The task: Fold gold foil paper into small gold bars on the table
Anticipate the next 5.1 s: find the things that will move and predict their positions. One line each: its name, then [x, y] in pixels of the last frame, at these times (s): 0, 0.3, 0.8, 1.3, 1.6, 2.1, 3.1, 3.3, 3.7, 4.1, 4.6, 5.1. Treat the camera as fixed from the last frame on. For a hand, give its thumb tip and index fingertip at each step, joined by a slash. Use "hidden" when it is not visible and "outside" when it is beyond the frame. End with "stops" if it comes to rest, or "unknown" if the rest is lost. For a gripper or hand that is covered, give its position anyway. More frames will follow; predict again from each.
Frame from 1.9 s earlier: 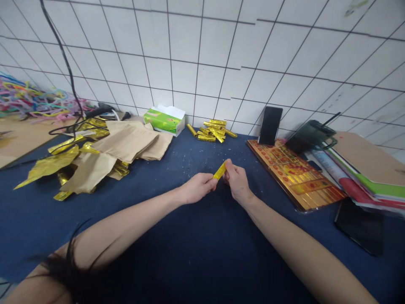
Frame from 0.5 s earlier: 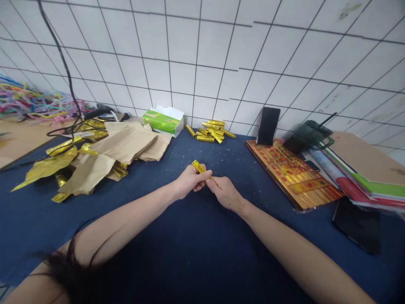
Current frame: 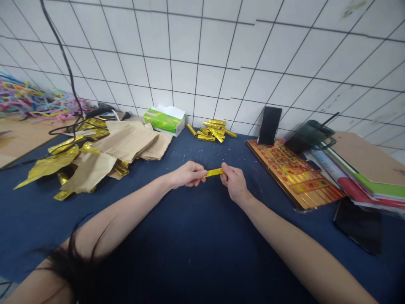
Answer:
folded gold foil paper: [214, 172] [217, 164] [224, 175] [202, 171] [203, 166] [208, 168] [216, 174] [206, 170] [199, 168] [205, 168] stops
left hand: [210, 172]/[203, 181] [215, 174]/[211, 183] [218, 180]/[209, 190] [202, 157]/[195, 165] [215, 169]/[206, 173] [206, 163]/[198, 168] [212, 177]/[207, 183] [204, 162]/[199, 168] [215, 174]/[209, 174] [205, 162]/[205, 165] [206, 164]/[203, 166] [208, 169]/[207, 172]
right hand: [222, 163]/[225, 179] [220, 163]/[224, 179] [215, 168]/[222, 181] [205, 179]/[210, 192] [207, 176]/[211, 189] [216, 167]/[218, 181] [221, 164]/[226, 176] [213, 172]/[216, 184] [208, 177]/[213, 189] [212, 174]/[213, 183] [217, 168]/[220, 181] [214, 171]/[212, 179]

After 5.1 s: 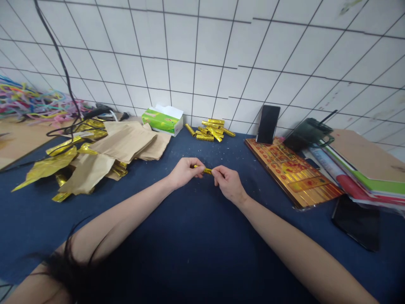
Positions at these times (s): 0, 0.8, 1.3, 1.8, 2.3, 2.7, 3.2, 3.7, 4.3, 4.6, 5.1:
folded gold foil paper: [205, 170] [206, 168] [204, 168] [203, 168] [204, 168] [204, 168] [202, 168] [200, 164] [197, 159] [204, 167] [206, 172]
left hand: [207, 169]/[206, 172] [201, 161]/[199, 171] [205, 174]/[205, 178] [199, 160]/[198, 169] [209, 174]/[206, 175] [199, 162]/[196, 169] [194, 157]/[192, 168] [205, 169]/[202, 176] [187, 150]/[185, 162] [197, 159]/[199, 164] [205, 171]/[203, 174]
right hand: [213, 171]/[211, 179] [215, 169]/[212, 174] [205, 178]/[206, 182] [211, 171]/[212, 178] [210, 174]/[211, 180] [212, 171]/[212, 178] [211, 171]/[212, 180] [205, 176]/[207, 184] [214, 169]/[215, 177] [212, 171]/[212, 179] [210, 173]/[208, 175]

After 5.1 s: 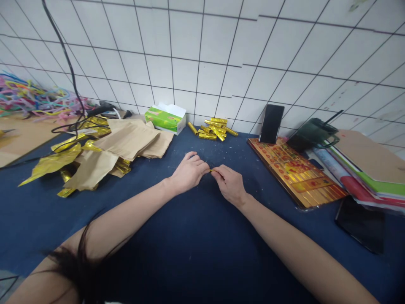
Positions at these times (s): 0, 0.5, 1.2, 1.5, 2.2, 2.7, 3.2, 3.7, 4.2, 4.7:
folded gold foil paper: [209, 171] [208, 169] [206, 166] [207, 164] [209, 159] [212, 165] [212, 165] [210, 167] [212, 170] [211, 173]
left hand: [208, 169]/[206, 172] [207, 171]/[206, 174] [201, 156]/[198, 168] [210, 170]/[205, 178] [200, 154]/[200, 159] [207, 165]/[206, 167] [205, 162]/[208, 163] [203, 161]/[203, 167] [206, 173]/[209, 167] [204, 172]/[211, 169]
right hand: [213, 172]/[211, 174] [212, 173]/[213, 179] [214, 169]/[212, 174] [208, 176]/[212, 184] [216, 166]/[214, 172] [220, 163]/[219, 172] [220, 164]/[221, 162] [221, 164]/[221, 167] stops

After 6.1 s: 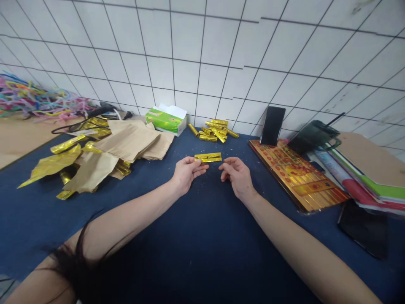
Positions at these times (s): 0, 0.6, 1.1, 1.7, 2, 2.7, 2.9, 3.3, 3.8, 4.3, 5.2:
folded gold foil paper: [208, 158] [212, 160] [213, 166] [211, 175] [211, 178] [211, 178] [213, 177] [215, 174] [217, 173] [215, 169] [216, 167]
left hand: [202, 161]/[197, 163] [205, 164]/[201, 166] [209, 163]/[207, 161] [209, 173]/[215, 173] [211, 175]/[213, 175] [209, 174]/[213, 175] [207, 175]/[215, 174] [208, 176]/[219, 173] [209, 181]/[222, 180] [208, 179]/[218, 174] [208, 178]/[219, 170]
right hand: [224, 164]/[226, 161] [224, 164]/[225, 161] [224, 164]/[223, 166] [221, 168]/[221, 172] [220, 170]/[219, 174] [217, 171]/[220, 177] [218, 170]/[219, 172] [221, 166]/[224, 168] [223, 163]/[227, 165] [216, 169]/[218, 162] [215, 172]/[222, 155]

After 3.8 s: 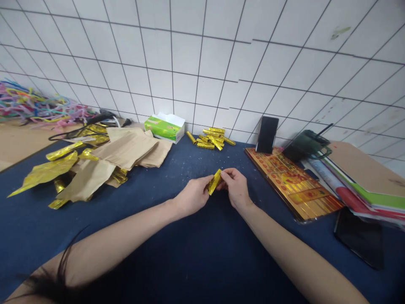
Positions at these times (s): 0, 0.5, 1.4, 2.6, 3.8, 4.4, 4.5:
folded gold foil paper: [215, 182] [212, 177] [213, 175] [214, 179] [210, 173] stops
left hand: [206, 190]/[219, 188] [205, 187]/[215, 182] [206, 187]/[216, 178] [208, 189]/[217, 180] [204, 185]/[211, 174] stops
right hand: [220, 172]/[223, 173] [213, 177]/[215, 170] [212, 180]/[219, 163] [213, 178]/[219, 165] [211, 184]/[206, 176] [210, 184]/[215, 166] [210, 184]/[221, 161]

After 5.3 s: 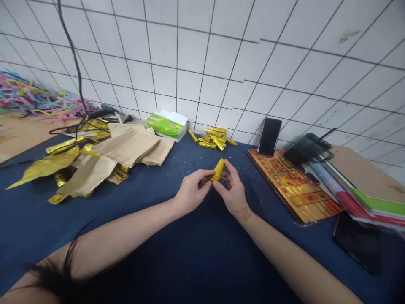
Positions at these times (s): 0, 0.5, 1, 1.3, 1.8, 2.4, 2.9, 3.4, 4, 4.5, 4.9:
folded gold foil paper: [218, 171] [219, 178] [212, 173] [209, 166] [212, 169] [209, 179] [204, 183] [205, 190] [206, 189] stops
left hand: [210, 182]/[215, 173] [210, 179]/[210, 169] [204, 167]/[200, 170] [197, 164]/[196, 167] [201, 168]/[200, 170] [214, 182]/[214, 178] [209, 176]/[213, 181] [209, 184]/[218, 183] [210, 185]/[219, 180] [209, 184]/[221, 179] [209, 187]/[223, 181]
right hand: [215, 183]/[225, 161] [214, 185]/[214, 164] [218, 180]/[222, 165] [219, 176]/[221, 173] [222, 174]/[221, 175] [213, 182]/[214, 185] [215, 180]/[213, 183] [216, 181]/[215, 183] [213, 180]/[214, 184] [216, 179]/[218, 184] [216, 179]/[218, 184]

